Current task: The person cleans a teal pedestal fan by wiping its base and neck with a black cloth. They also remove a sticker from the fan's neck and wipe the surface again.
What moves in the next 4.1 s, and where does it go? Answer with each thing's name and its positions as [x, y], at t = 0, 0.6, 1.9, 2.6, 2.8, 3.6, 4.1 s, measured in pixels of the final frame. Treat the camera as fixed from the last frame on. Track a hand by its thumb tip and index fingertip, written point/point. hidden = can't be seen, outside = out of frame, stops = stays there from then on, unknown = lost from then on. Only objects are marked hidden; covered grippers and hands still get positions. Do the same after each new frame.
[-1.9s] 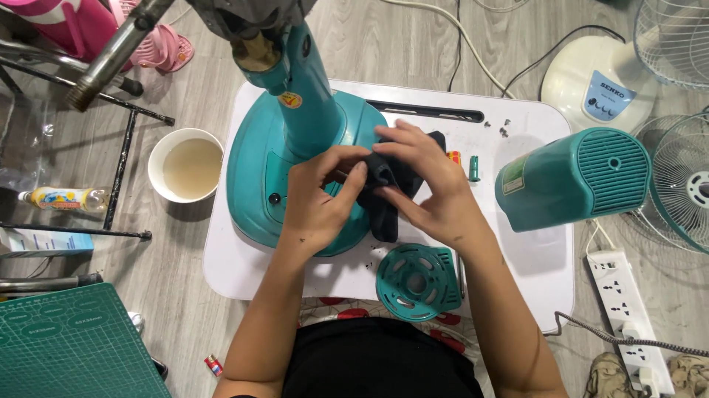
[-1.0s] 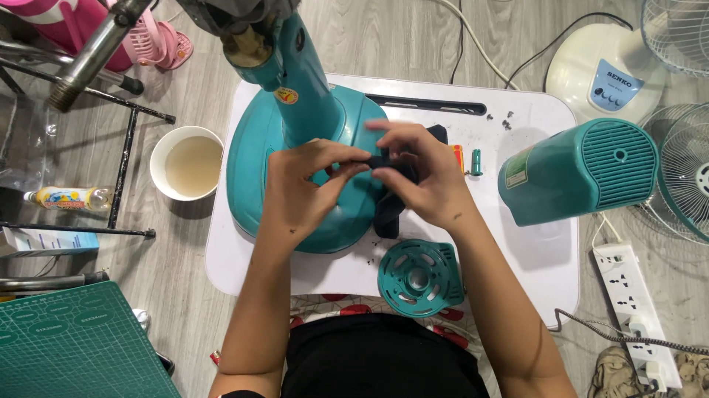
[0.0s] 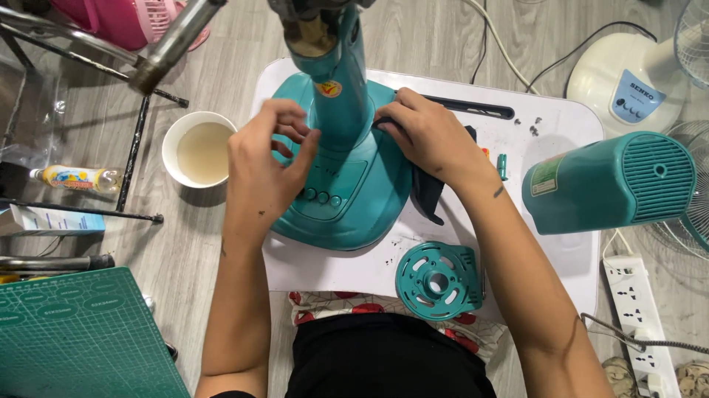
left hand: [316, 129]/[301, 117] [327, 137]/[313, 116] [381, 186]/[385, 173] [314, 147]/[305, 118] stops
right hand: [386, 124]/[381, 116] [383, 120]/[386, 114] [395, 184]/[391, 175] [379, 123]/[369, 127] [370, 128]/[366, 131] [366, 146]/[369, 151] [365, 150]/[360, 152]

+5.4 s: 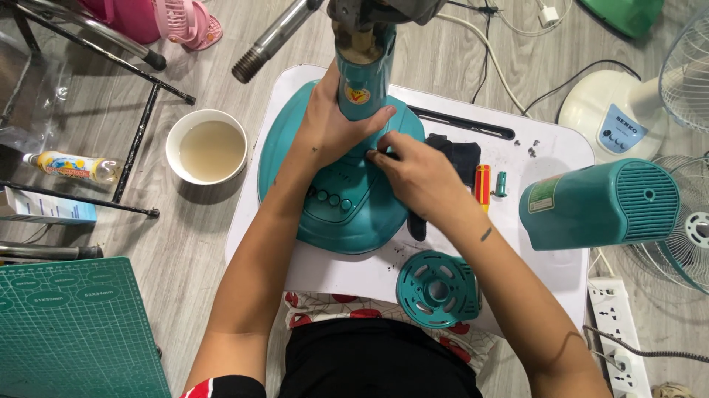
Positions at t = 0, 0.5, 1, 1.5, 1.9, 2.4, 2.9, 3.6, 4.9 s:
left hand: [392, 113]/[371, 57] [391, 116]/[367, 55] [390, 116]/[366, 56] [391, 116]/[367, 52] [391, 116]/[367, 58] [389, 116]/[366, 60] [391, 117]/[367, 57] [390, 116]/[366, 55] [394, 129]/[398, 80]
right hand: [377, 158]/[376, 155] [375, 161]/[372, 157] [371, 157]/[373, 158] [395, 135]/[388, 129] [396, 130]/[388, 123] [387, 153]/[379, 146] [398, 117]/[391, 112] [397, 121]/[387, 111] [414, 162]/[404, 144]

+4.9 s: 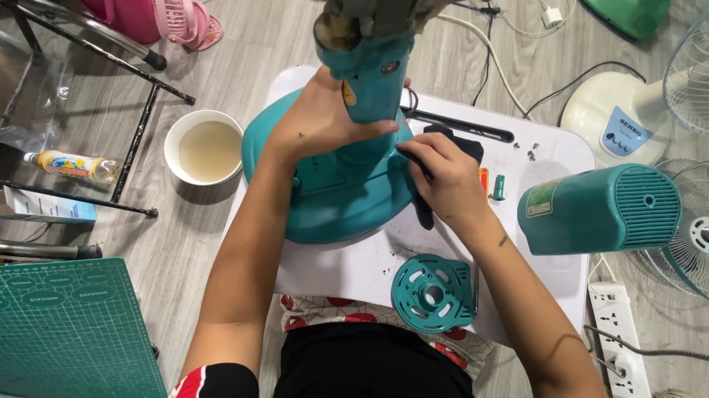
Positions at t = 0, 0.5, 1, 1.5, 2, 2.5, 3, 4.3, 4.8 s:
left hand: [392, 129]/[397, 79] [397, 122]/[385, 79] [398, 125]/[380, 74] [397, 125]/[383, 79] [398, 126]/[382, 80] [400, 125]/[386, 79] [380, 108]/[384, 82] [374, 107]/[378, 71] [376, 106]/[378, 63]
right hand: [413, 162]/[403, 144] [361, 193]/[351, 171] [393, 185]/[382, 152] [380, 195]/[369, 167] [394, 178]/[388, 148] [391, 189]/[384, 154] [386, 156]/[381, 143] [380, 151]/[374, 149] [381, 142]/[376, 144]

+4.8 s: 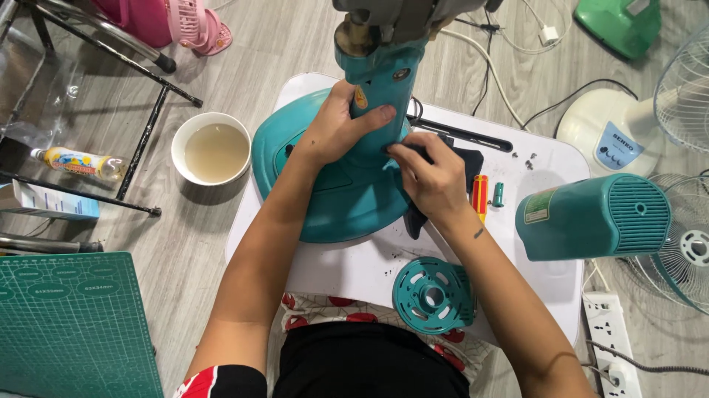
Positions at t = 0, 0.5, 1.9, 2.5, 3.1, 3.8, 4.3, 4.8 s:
black cloth: [439, 177] [437, 175] [435, 177] [441, 171] [439, 166] [420, 179] [444, 177] [441, 178]
left hand: [387, 111]/[390, 69] [392, 111]/[396, 80] [393, 111]/[395, 73] [393, 112]/[394, 79] [395, 111]/[394, 70] [390, 133]/[401, 84] [390, 133]/[397, 81] [387, 135]/[394, 85]
right hand: [392, 145]/[387, 147] [385, 149]/[380, 146] [374, 148]/[396, 153] [361, 151]/[383, 159] [438, 109]/[452, 110] [434, 133]/[440, 103] [395, 166]/[394, 145] [397, 163]/[397, 142]

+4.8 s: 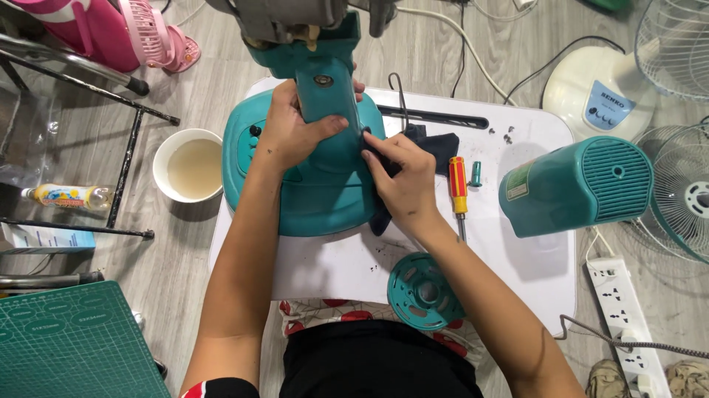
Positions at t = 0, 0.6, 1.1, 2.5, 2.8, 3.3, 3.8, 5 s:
black cloth: [412, 164] [367, 156] [350, 163] [357, 159] [376, 161] [360, 168] [368, 163] [360, 152]
left hand: [348, 128]/[346, 76] [352, 145]/[348, 97] [348, 144]/[346, 105] [348, 148]/[348, 95] [354, 148]/[351, 92] [354, 147]/[353, 94] [350, 146]/[352, 93] [353, 149]/[348, 99]
right hand: [365, 155]/[361, 134] [349, 88]/[340, 88] [323, 91]/[319, 84] [333, 75]/[306, 51] [389, 65]/[363, 48] [349, 76]/[327, 67] [370, 75]/[344, 59] [340, 105]/[315, 69]

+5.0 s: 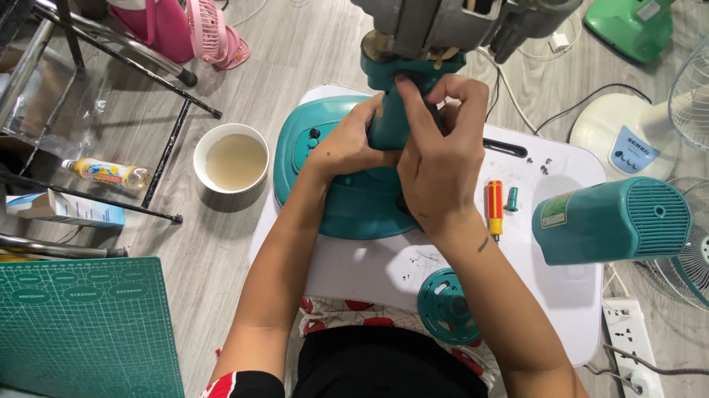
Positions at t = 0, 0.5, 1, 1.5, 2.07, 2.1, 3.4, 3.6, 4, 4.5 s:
black cloth: [427, 160] [418, 155] [423, 149] [442, 178] [462, 207] [459, 210] [448, 206] [444, 216] [450, 211] [456, 214]
left hand: [401, 158]/[403, 111] [402, 152]/[410, 110] [396, 162]/[404, 117] [406, 157]/[408, 110] [420, 159]/[413, 108] [420, 160]/[412, 108] [415, 158]/[413, 111] [413, 161]/[413, 114] [423, 152]/[407, 107] [395, 179]/[416, 127]
right hand: [415, 115]/[399, 80] [398, 121]/[379, 79] [404, 115]/[383, 76] [470, 107]/[447, 76] [471, 173]/[479, 139] [459, 182]/[461, 148] [423, 207]/[411, 180] [435, 187]/[429, 159] [457, 186]/[449, 165] [461, 185]/[468, 162]

